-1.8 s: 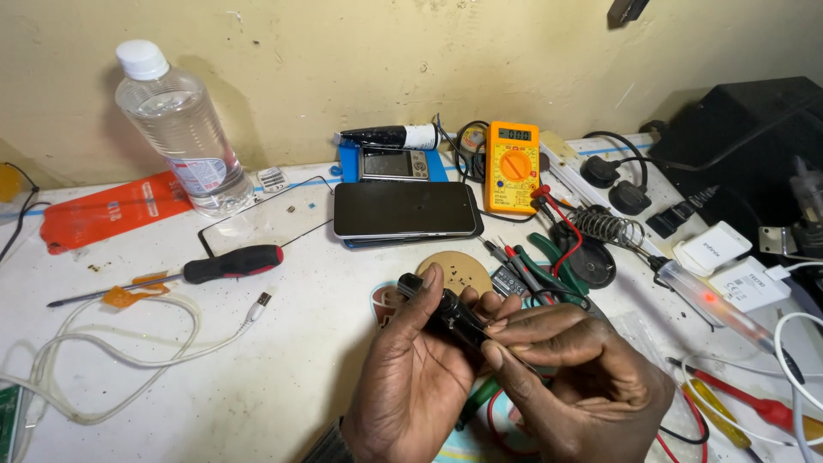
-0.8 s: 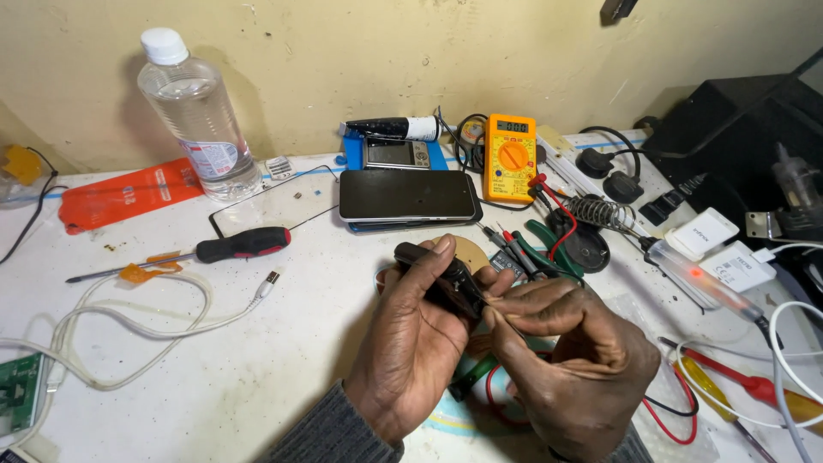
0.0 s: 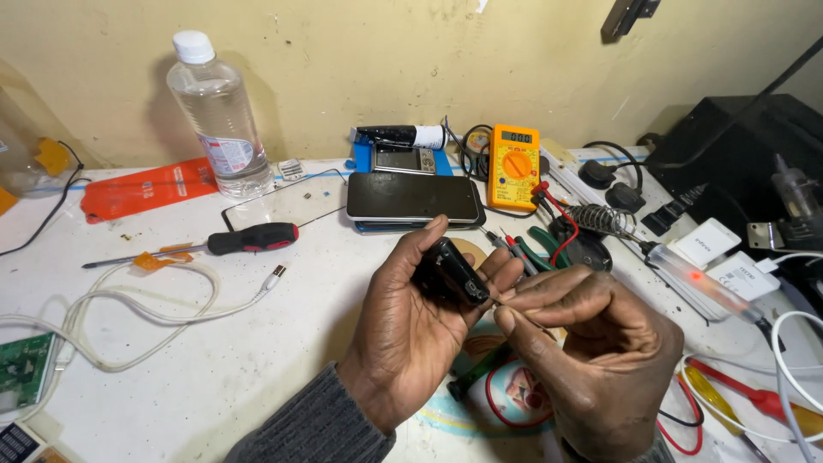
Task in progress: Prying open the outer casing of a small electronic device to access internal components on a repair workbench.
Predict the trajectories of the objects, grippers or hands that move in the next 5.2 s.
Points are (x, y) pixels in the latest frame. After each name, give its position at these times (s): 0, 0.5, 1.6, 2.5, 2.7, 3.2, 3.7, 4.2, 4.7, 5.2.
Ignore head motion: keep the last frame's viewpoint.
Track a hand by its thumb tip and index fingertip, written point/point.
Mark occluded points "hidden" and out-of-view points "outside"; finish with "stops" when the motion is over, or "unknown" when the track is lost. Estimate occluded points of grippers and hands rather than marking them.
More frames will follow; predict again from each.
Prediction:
small black mobile phone: (450, 274) (447, 270) (445, 276) (462, 269) (457, 274) (453, 277) (462, 285) (464, 285) (465, 290) (462, 293)
thin metal pry tool: (517, 314) (508, 310) (499, 313) (524, 305) (516, 310) (509, 314) (519, 310) (523, 313) (518, 322) (513, 326)
left hand: (438, 224)/(439, 240) (430, 218)/(444, 249) (438, 225)/(438, 248) (454, 222)/(470, 244) (456, 225)/(461, 241) (452, 228)/(451, 244) (458, 237)/(448, 253) (463, 241)/(444, 247) (474, 244)/(458, 252) (471, 249)/(466, 252)
right hand: (502, 312)/(540, 331) (496, 309)/(528, 323) (482, 318)/(520, 330) (509, 306)/(538, 317) (497, 319)/(538, 324) (502, 312)/(526, 327) (501, 305)/(525, 322) (504, 305)/(526, 320) (525, 320)/(541, 340) (510, 319)/(525, 339)

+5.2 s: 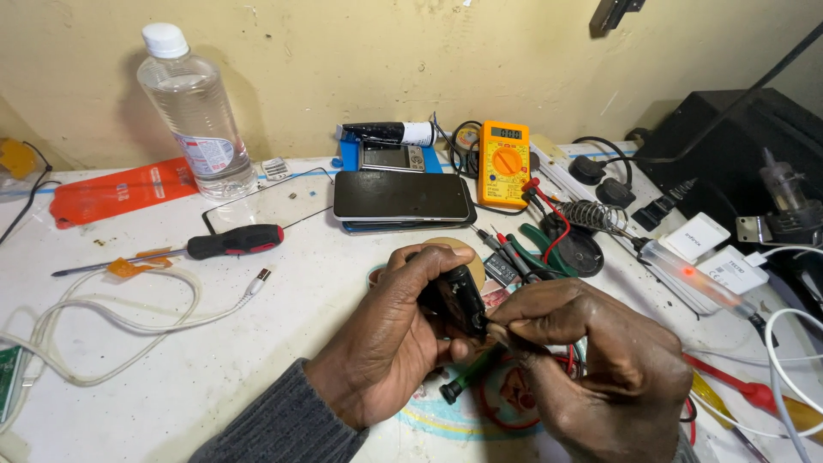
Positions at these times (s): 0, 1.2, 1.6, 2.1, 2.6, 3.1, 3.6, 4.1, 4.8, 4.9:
small black mobile phone: (455, 296) (462, 297) (463, 300) (468, 320) (482, 289) (480, 271) (474, 275) (480, 268) (479, 275) (479, 277)
thin metal pry tool: (509, 331) (512, 328) (512, 320) (521, 343) (544, 307) (529, 308) stops
left hand: (464, 251)/(458, 253) (464, 259)/(440, 253) (470, 260)/(438, 251) (488, 278)/(471, 258) (487, 259)/(468, 252) (467, 250)/(475, 248) (454, 255)/(454, 233) (467, 256)/(460, 228) (467, 263)/(456, 232) (469, 264)/(455, 235)
right hand: (506, 323)/(522, 344) (498, 311)/(513, 335) (505, 314)/(525, 334) (507, 350)/(536, 353) (524, 309)/(566, 321) (513, 309)/(547, 320) (517, 305)/(544, 323) (515, 294)/(536, 324) (515, 295)/(537, 325) (515, 302)/(536, 328)

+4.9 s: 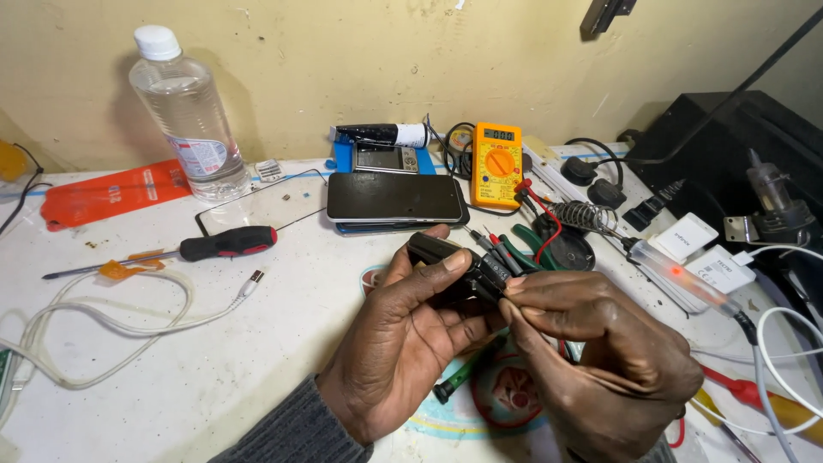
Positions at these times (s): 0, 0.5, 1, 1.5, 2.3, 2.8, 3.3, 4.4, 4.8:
small black mobile phone: (471, 275) (468, 296) (462, 278) (464, 276) (459, 275) (466, 275) (468, 279) (459, 275) (461, 277)
thin metal pry tool: (517, 307) (523, 333) (545, 304) (527, 309) (524, 297) (530, 301) (535, 299) (542, 297) (538, 304)
left hand: (460, 262)/(447, 234) (474, 276)/(467, 247) (446, 242)/(462, 253) (448, 241)/(457, 248) (437, 236)/(457, 250) (446, 241)/(460, 240) (460, 249)/(454, 243) (442, 235)/(461, 246) (442, 234)/(455, 245)
right hand: (504, 299)/(525, 325) (517, 337)/(543, 349) (522, 308)/(558, 309) (519, 308)/(539, 314) (518, 294)/(534, 301) (516, 296)/(545, 310) (523, 309)/(550, 307) (527, 302)/(562, 309) (522, 303)/(558, 316)

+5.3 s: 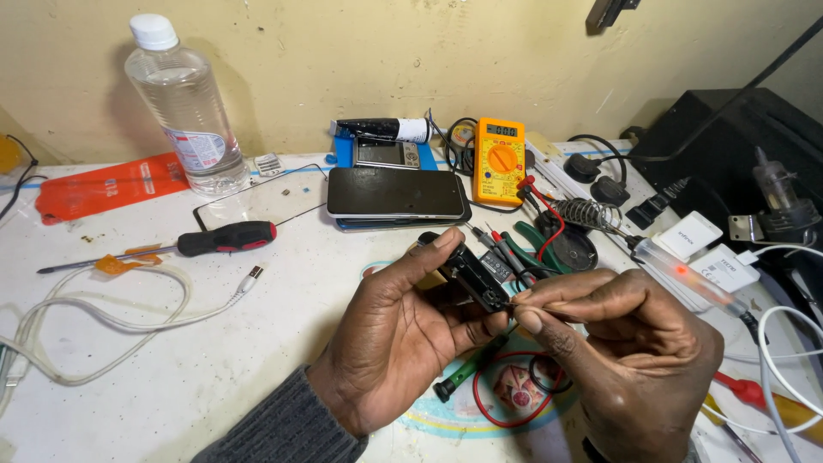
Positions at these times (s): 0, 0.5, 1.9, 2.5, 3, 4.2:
thin metal pry tool: (538, 307) (534, 307) (535, 317) (517, 308) (534, 313) (506, 325)
left hand: (450, 239)/(458, 244) (449, 244)/(455, 247) (456, 246)/(459, 230) (459, 239)/(464, 239) (452, 243)/(450, 230) (473, 255)/(462, 239)
right hand: (527, 311)/(567, 325) (518, 310)/(559, 325) (531, 308)/(556, 342) (519, 362)/(521, 346) (521, 305)/(555, 324) (513, 348)/(519, 355)

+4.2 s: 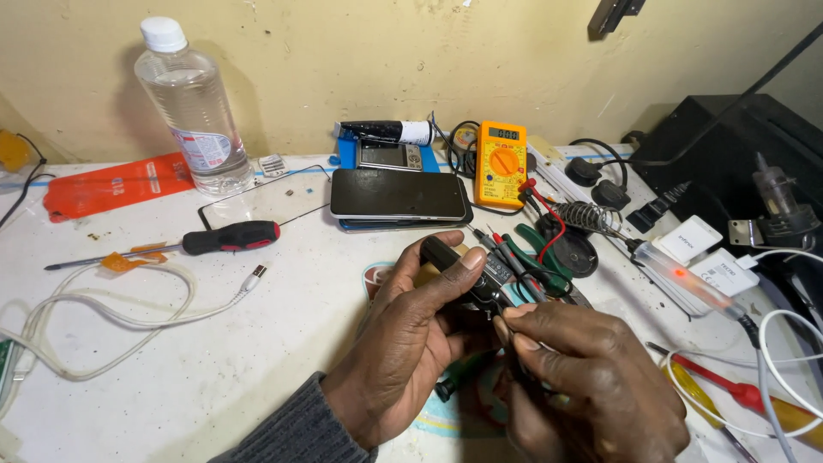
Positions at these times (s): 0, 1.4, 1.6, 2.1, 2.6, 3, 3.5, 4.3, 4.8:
small black mobile phone: (468, 288) (450, 263) (468, 284) (463, 275) (455, 276) (457, 280) (471, 291) (478, 286) (471, 292)
thin metal pry tool: (505, 324) (535, 311) (537, 309) (513, 320) (498, 328) (504, 330) (517, 338) (552, 302) (526, 314)
left hand: (474, 255)/(463, 240) (498, 286)/(435, 193) (464, 254)/(462, 205) (484, 270)/(471, 241) (483, 270)/(467, 246) (490, 278)/(479, 253) (503, 293)/(502, 249) (513, 319)/(488, 223) (503, 318)/(492, 234)
right hand: (512, 347)/(518, 353) (521, 307)/(552, 324) (519, 308)/(551, 321) (497, 318)/(528, 334) (490, 319)/(507, 340) (485, 327)/(511, 342) (495, 345)/(524, 348) (536, 304)/(561, 308) (510, 312)/(534, 325)

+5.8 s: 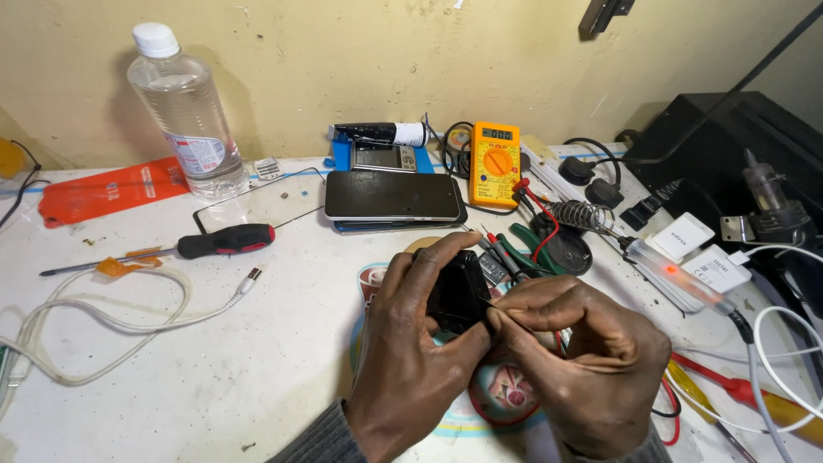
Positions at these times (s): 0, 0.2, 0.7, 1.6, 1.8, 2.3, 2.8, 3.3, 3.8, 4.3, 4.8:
small black mobile phone: (460, 293) (471, 300) (477, 301) (469, 283) (472, 284) (476, 286) (475, 287) (475, 292) (471, 294) (471, 295) (479, 303)
thin metal pry tool: (502, 313) (515, 321) (521, 316) (535, 309) (540, 310) (537, 309) (535, 309) (526, 318) (522, 328) (544, 315) (525, 312)
left hand: (477, 324)/(481, 235) (496, 344)/(499, 232) (502, 346)/(504, 223) (496, 320)/(475, 243) (500, 317)/(474, 238) (501, 319)/(477, 237) (502, 319)/(476, 241) (496, 322)/(473, 246) (503, 333)/(488, 247) (507, 327)/(491, 254) (487, 333)/(498, 250)
right hand: (492, 316)/(518, 333) (499, 329)/(527, 332) (510, 328)/(534, 325) (520, 312)/(544, 319) (523, 312)/(552, 322) (528, 311)/(557, 326) (527, 308)/(553, 329) (518, 317)/(536, 325) (514, 339)/(536, 336) (539, 319)/(568, 333) (519, 320)/(553, 337)

